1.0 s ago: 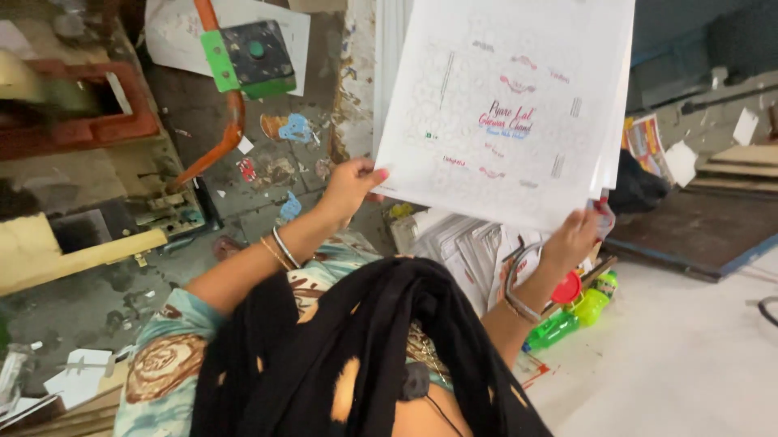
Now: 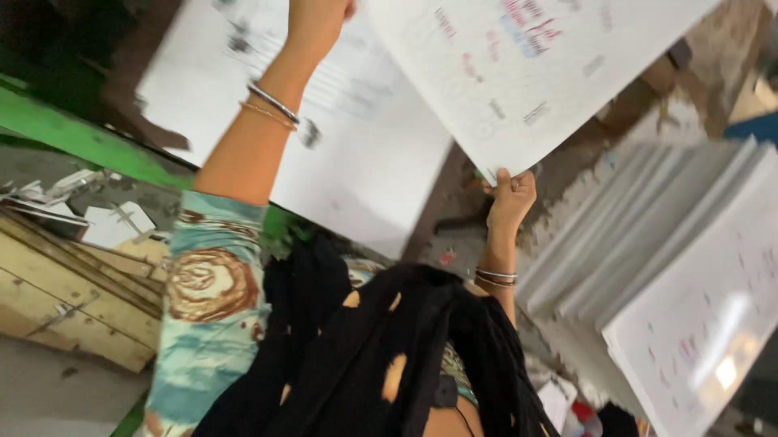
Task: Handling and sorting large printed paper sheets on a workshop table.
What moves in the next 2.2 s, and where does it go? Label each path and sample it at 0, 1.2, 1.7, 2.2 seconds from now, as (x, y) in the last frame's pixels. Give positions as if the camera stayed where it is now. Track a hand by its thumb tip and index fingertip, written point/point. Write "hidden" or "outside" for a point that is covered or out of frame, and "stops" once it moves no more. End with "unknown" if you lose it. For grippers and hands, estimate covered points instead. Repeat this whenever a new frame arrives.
large white printed paper sheet: (525, 30) (342, 41) (328, 32) hidden
left hand: outside/(333, 2) (225, 62)/(215, 58) (210, 16)/outside unknown
right hand: (502, 166)/(505, 169) (438, 161)/(442, 150) (603, 274)/(612, 268) (564, 312)/(585, 282)

